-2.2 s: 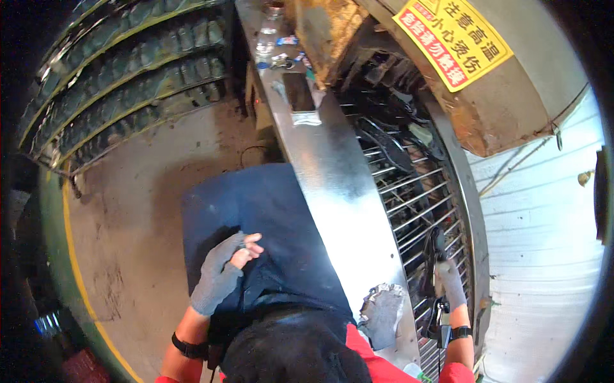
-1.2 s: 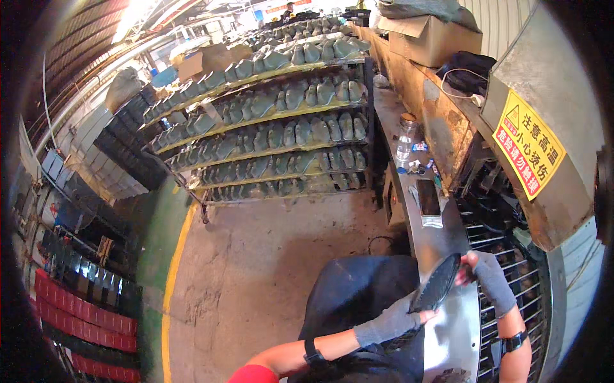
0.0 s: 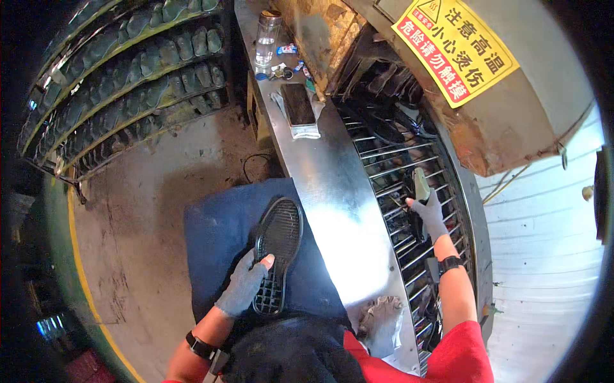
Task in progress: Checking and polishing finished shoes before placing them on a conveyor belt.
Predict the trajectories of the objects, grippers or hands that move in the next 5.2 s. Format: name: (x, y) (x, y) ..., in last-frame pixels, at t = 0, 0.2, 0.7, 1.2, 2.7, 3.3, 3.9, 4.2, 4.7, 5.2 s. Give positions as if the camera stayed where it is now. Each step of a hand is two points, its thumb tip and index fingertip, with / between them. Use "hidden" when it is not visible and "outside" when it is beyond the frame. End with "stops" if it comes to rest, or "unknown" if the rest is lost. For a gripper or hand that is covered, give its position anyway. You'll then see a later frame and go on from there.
black rubber shoe sole: (276, 254) (274, 259) (275, 228) (260, 291) (228, 265) (213, 268) (265, 275) (267, 268) (260, 287) (266, 335)
glossy black loafer upper on green last: (420, 196) (419, 200) (259, 311) (291, 284) (249, 305) (224, 323) (292, 294) (283, 290) (274, 305) (278, 342)
left hand: (270, 257)/(274, 254) (267, 260)/(269, 255) (251, 245)/(271, 216) (270, 208)/(272, 191) (267, 299)/(254, 223) (225, 334)/(186, 253) (278, 275)/(266, 224) (266, 264)/(269, 245) (269, 297)/(260, 263) (254, 298)/(267, 308)
right hand: (408, 199)/(425, 189) (408, 203)/(422, 191) (307, 310)/(281, 302) (324, 264)/(286, 270) (303, 275)/(269, 281) (281, 302)/(264, 295) (305, 296)/(299, 253) (292, 301)/(289, 251) (275, 316)/(276, 268) (291, 365)/(286, 304)

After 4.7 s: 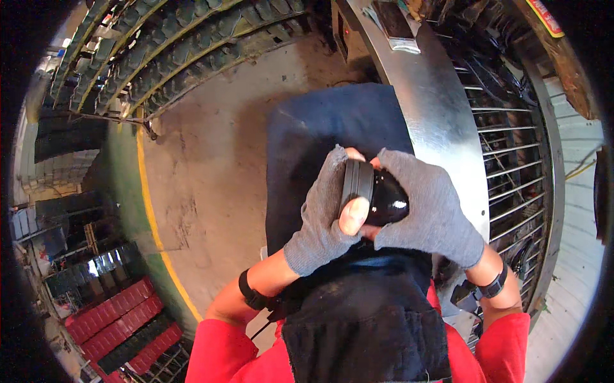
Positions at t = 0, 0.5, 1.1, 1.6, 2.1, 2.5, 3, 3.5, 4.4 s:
black rubber shoe sole: (356, 191) (353, 254) (340, 245) (357, 221) (370, 202) (370, 205) (362, 204) (357, 174) (332, 212)
glossy black loafer upper on green last: (387, 199) (388, 254) (376, 245) (365, 125) (337, 213) (338, 220) (331, 221) (328, 216) (371, 205)
left hand: (368, 202)/(358, 165) (353, 197)/(362, 218) (325, 174)/(351, 194) (310, 130)/(329, 123) (273, 160)/(334, 151) (278, 169)/(334, 162) (268, 173)/(323, 163) (270, 188)/(336, 155) (346, 67)/(380, 103)
right hand: (367, 232)/(379, 170) (371, 300)/(382, 218) (357, 280)/(369, 204) (317, 345)/(332, 256) (382, 223)/(384, 217) (370, 224)/(376, 225) (368, 233)/(375, 225) (341, 232)/(357, 128) (401, 157)/(352, 159)

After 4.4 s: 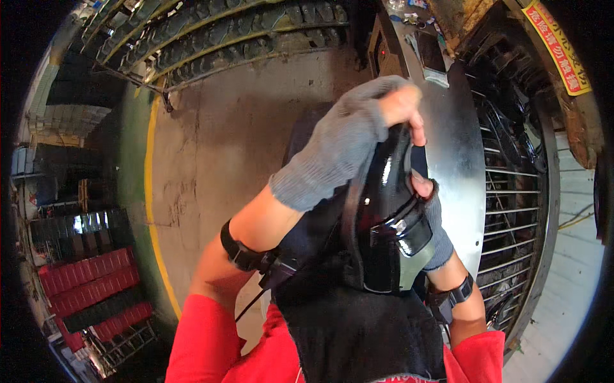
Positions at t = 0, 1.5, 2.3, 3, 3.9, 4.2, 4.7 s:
black rubber shoe sole: (353, 211) (362, 139) (393, 147) (423, 156) hidden hidden hidden
glossy black loafer upper on green last: (389, 211) (382, 120) (447, 104) (461, 157) hidden hidden hidden
black rubber shoe sole: (505, 140) (505, 140) (505, 140) (505, 140) (502, 143) (482, 172) (373, 185)
left hand: (399, 87)/(416, 123) (361, 167)/(356, 143) (323, 126)/(325, 79) (392, 188)/(400, 153) (365, 178)/(373, 173) (426, 201)/(432, 163) (365, 196)/(367, 188)
right hand: (420, 175)/(375, 169) (395, 158)/(381, 152) (405, 131)/(398, 109) (468, 170)/(449, 160) (500, 171)/(502, 177) (504, 129)/(483, 148) (525, 165)/(531, 156)

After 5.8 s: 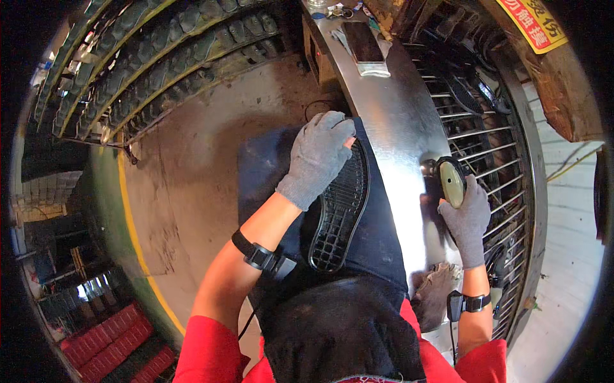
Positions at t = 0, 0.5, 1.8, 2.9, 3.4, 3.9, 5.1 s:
black rubber shoe sole: (341, 203) (338, 198) (347, 168) (335, 205) (313, 198) (299, 193) (300, 196)
glossy black loafer upper on green last: (451, 187) (450, 184) (322, 232) (399, 194) (402, 207) (340, 222) (311, 254)
left hand: (351, 141)/(349, 128) (271, 81)/(273, 82) (303, 178)/(333, 177) (339, 156)/(326, 133) (263, 132)/(311, 117) (264, 141)/(320, 121) (303, 267)/(284, 188)
right hand: (446, 203)/(472, 175) (445, 200)/(471, 172) (364, 131)/(365, 136) (432, 176)/(384, 185) (443, 185)/(378, 211) (374, 199)/(338, 202) (351, 232)/(332, 231)

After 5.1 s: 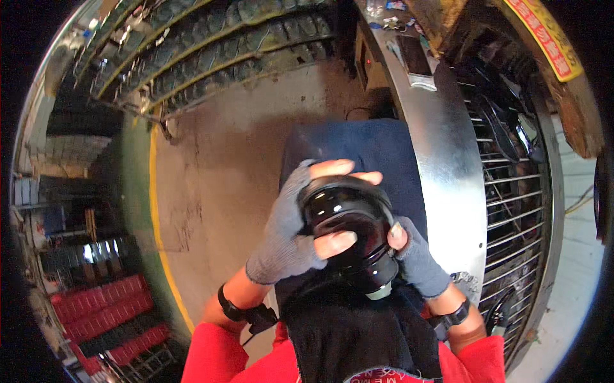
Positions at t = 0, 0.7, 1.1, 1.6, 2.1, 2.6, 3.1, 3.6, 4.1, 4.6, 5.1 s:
black rubber shoe sole: (345, 185) (366, 202) (374, 198) (362, 233) (359, 278) (354, 286) (348, 280) (380, 218) (380, 209) (353, 174) (343, 235)
glossy black loafer upper on green last: (355, 235) (410, 216) (404, 213) (390, 245) (389, 283) (382, 292) (397, 242) (340, 226) (339, 238) (355, 236) (376, 237)
left hand: (352, 240)/(346, 165) (380, 195)/(376, 159) (373, 195)/(381, 177) (371, 256)/(366, 203) (368, 226)/(374, 248) (369, 230)/(377, 241) (323, 192)/(344, 189) (291, 182)/(338, 183) (286, 204)/(351, 192) (345, 242)/(335, 196) (344, 109)/(383, 135)
right hand: (391, 222)/(369, 223) (404, 240)/(404, 188) (387, 244)/(397, 192) (368, 277)/(384, 214) (369, 320)/(391, 250) (362, 326)/(382, 257) (428, 210)/(368, 213) (388, 284)/(387, 263) (373, 247)/(378, 182) (354, 239)/(358, 161) (374, 199)/(350, 195)

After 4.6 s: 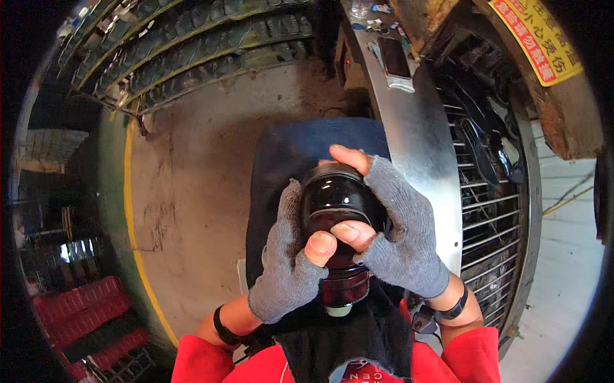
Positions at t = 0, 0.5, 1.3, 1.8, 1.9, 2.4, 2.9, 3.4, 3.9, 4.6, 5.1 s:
black rubber shoe sole: (336, 168) (324, 230) (323, 211) (327, 147) (332, 148) (368, 156) (328, 169) (338, 168) (327, 178) (476, 241) hidden
glossy black loafer upper on green last: (338, 230) (358, 232) (353, 179) (349, 150) (351, 146) (324, 150) (377, 151) (370, 163) (370, 162) (489, 244) hidden
left hand: (327, 236)/(316, 191) (331, 100)/(368, 130) (338, 151)/(317, 108) (325, 177)/(325, 158) (333, 174)/(317, 143) (329, 185)/(355, 161) (298, 173)/(305, 101) (328, 194)/(333, 151) (339, 215)/(329, 152) (338, 199)/(346, 175) (335, 192)/(341, 180)
right hand: (337, 233)/(342, 154) (355, 194)/(330, 190) (364, 195)/(352, 185) (360, 167)/(352, 157) (359, 177)/(365, 143) (387, 181)/(360, 168) (420, 130)/(380, 118) (413, 146)/(368, 138) (416, 134)/(366, 126) (498, 254)/(488, 243) (472, 182)/(491, 164)

